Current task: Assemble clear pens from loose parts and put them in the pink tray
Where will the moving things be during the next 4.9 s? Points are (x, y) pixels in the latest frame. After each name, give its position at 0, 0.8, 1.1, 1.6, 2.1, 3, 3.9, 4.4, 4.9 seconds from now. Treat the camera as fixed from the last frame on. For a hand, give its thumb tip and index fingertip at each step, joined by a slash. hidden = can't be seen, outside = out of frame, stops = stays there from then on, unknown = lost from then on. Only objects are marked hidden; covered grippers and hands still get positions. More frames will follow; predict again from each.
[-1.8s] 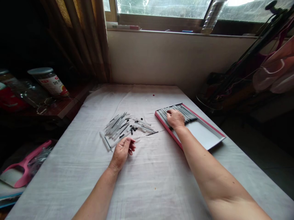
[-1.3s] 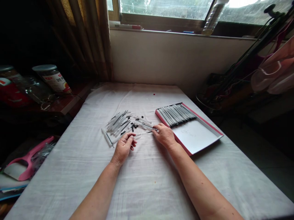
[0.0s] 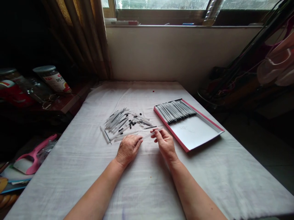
clear pen barrel: (150, 135) (161, 128) (163, 127) (154, 127) (150, 131) (151, 131) (149, 132) (153, 127) (148, 131)
thin black ink refill: hidden hidden hidden (127, 122) (127, 126) (133, 128) (144, 129) hidden hidden
left hand: (141, 140)/(143, 138) (136, 119)/(135, 121) (135, 119)/(135, 123) (123, 126)/(124, 127) (119, 128)/(120, 129) (122, 126)/(121, 126) (132, 126)/(136, 122) (131, 126)/(131, 129) (133, 129)/(131, 128)
right hand: (155, 131)/(153, 132) (160, 129)/(159, 126) (163, 128)/(162, 125) (159, 132)/(156, 129) (155, 134)/(152, 131) (157, 133)/(153, 130) (154, 134)/(150, 132) (157, 133)/(155, 128) (154, 134)/(150, 132)

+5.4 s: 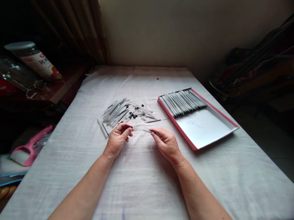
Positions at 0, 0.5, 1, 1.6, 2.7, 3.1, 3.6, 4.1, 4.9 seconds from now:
clear pen barrel: (144, 130) (144, 132) (145, 132) (145, 129) (146, 130) (146, 130) (147, 130) (161, 129) (163, 124)
small black end plug: (132, 127) (134, 130) (134, 131) (132, 130) (131, 130) (132, 130) (133, 130) (149, 137) hidden
left hand: (133, 129)/(130, 127) (134, 131)/(133, 129) (133, 132)/(133, 129) (132, 130)/(131, 127) (132, 130)/(131, 127) (132, 130)/(131, 127) (133, 131)/(132, 129) (133, 132)/(135, 131) (144, 117)/(144, 116)
right hand: (153, 133)/(148, 131) (153, 134)/(149, 131) (154, 134)/(151, 132) (157, 131)/(157, 129) (160, 128)/(159, 129) (158, 129)/(158, 128) (160, 127)/(158, 128) (164, 125)/(160, 127) (164, 128)/(162, 121)

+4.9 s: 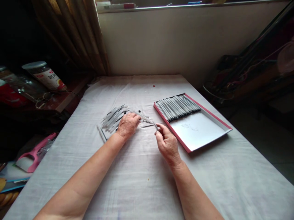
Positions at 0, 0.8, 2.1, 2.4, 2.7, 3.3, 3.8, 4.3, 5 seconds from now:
clear pen barrel: (157, 128) (141, 140) (141, 140) (166, 116) (177, 108) (171, 107) hidden hidden hidden
clear pen cap: (139, 119) (128, 132) (134, 135) (161, 109) (173, 103) hidden hidden hidden hidden
clear pen barrel: hidden hidden (142, 117) (142, 117) (142, 117) (142, 117) (140, 118) (144, 126) (155, 123)
left hand: (140, 122)/(141, 121) (130, 132)/(128, 130) (135, 137)/(135, 132) (126, 129)/(127, 126) (127, 130)/(128, 128) (127, 131)/(129, 129) (128, 132)/(130, 130) (131, 130)/(133, 128) (132, 120)/(131, 121)
right hand: (158, 132)/(156, 125) (143, 142)/(138, 138) (143, 142)/(138, 141) (165, 116)/(164, 113) (173, 105)/(174, 106) (169, 105)/(169, 104) (146, 119)/(147, 120) (157, 125)/(158, 125) (161, 127)/(161, 125)

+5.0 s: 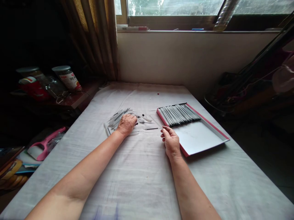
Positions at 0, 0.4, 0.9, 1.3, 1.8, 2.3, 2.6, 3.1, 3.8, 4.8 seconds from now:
clear pen barrel: (158, 124) (151, 130) (149, 132) (149, 132) (146, 133) (141, 135) (136, 137) (138, 137) (143, 134) (137, 135)
thin black ink refill: hidden (130, 130) (129, 131) (129, 131) (130, 132) (129, 135) (135, 137) hidden hidden hidden
small black end plug: hidden hidden hidden hidden hidden hidden (122, 130) (122, 130) (124, 129) (130, 136)
left hand: (136, 122)/(136, 123) (119, 132)/(119, 132) (118, 133)/(119, 133) (118, 133)/(118, 133) (119, 134)/(120, 134) (120, 135)/(121, 134) (125, 137)/(128, 135) (131, 139)/(133, 132) (124, 130)/(125, 131) (130, 138)/(130, 137)
right hand: (163, 129)/(162, 128) (163, 132)/(160, 131) (161, 133)/(158, 132) (161, 133)/(158, 132) (158, 134)/(156, 133) (155, 136)/(153, 135) (146, 140)/(145, 138) (144, 141)/(141, 140) (147, 138)/(145, 136) (145, 140)/(142, 138)

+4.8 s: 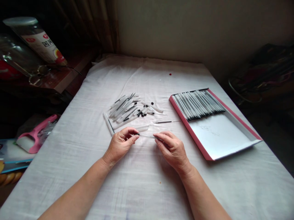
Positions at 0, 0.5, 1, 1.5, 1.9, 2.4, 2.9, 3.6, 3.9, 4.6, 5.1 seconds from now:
clear pen barrel: (149, 137) (150, 138) (150, 139) (151, 139) (151, 139) (151, 138) (150, 139) (150, 139) (150, 139) (162, 132) (172, 130)
small black end plug: (138, 134) (139, 136) (139, 136) (138, 135) (138, 135) (138, 135) (137, 135) (138, 136) (138, 136) (147, 135) (157, 131)
left hand: (138, 137)/(137, 134) (139, 138)/(140, 136) (140, 138)/(139, 136) (139, 138)/(139, 135) (139, 138)/(139, 135) (139, 137)/(138, 134) (140, 138)/(138, 135) (139, 137)/(138, 135) (139, 137)/(137, 135) (144, 137)/(144, 135) (153, 119)/(154, 118)
right hand: (157, 139)/(153, 136) (158, 138)/(155, 140) (157, 140)/(153, 140) (156, 142)/(155, 135) (156, 143)/(155, 135) (157, 142)/(156, 141) (156, 142)/(154, 141) (158, 141)/(155, 143) (157, 142)/(156, 141) (173, 128)/(171, 133) (188, 124)/(180, 128)

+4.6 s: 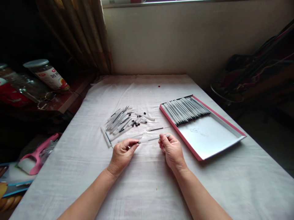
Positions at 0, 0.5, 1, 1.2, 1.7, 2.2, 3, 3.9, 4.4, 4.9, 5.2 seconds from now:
clear pen barrel: (153, 139) (162, 135) (166, 146) (165, 141) (158, 137) (150, 147) (147, 151) (179, 115) (171, 111) hidden hidden
small black end plug: (139, 142) (148, 138) (162, 159) (168, 160) hidden hidden hidden hidden hidden hidden hidden
clear pen cap: hidden hidden hidden (144, 116) (140, 126) (133, 144) (140, 149) (174, 110) hidden hidden hidden
left hand: (138, 144)/(138, 143) (145, 128)/(146, 126) (144, 120)/(144, 118) (143, 120)/(144, 118) (139, 129)/(140, 127) (135, 145)/(133, 143) (140, 151)/(138, 150) (133, 141)/(133, 137) (132, 141)/(134, 139) stops
right hand: (161, 133)/(162, 139) (174, 128)/(170, 133) (172, 129)/(165, 130) (165, 132)/(160, 129) (157, 139)/(154, 135) (148, 148)/(144, 145) (145, 151)/(143, 151) (176, 112)/(177, 112) (168, 109)/(168, 110) (153, 127)/(152, 126) (156, 132)/(156, 132)

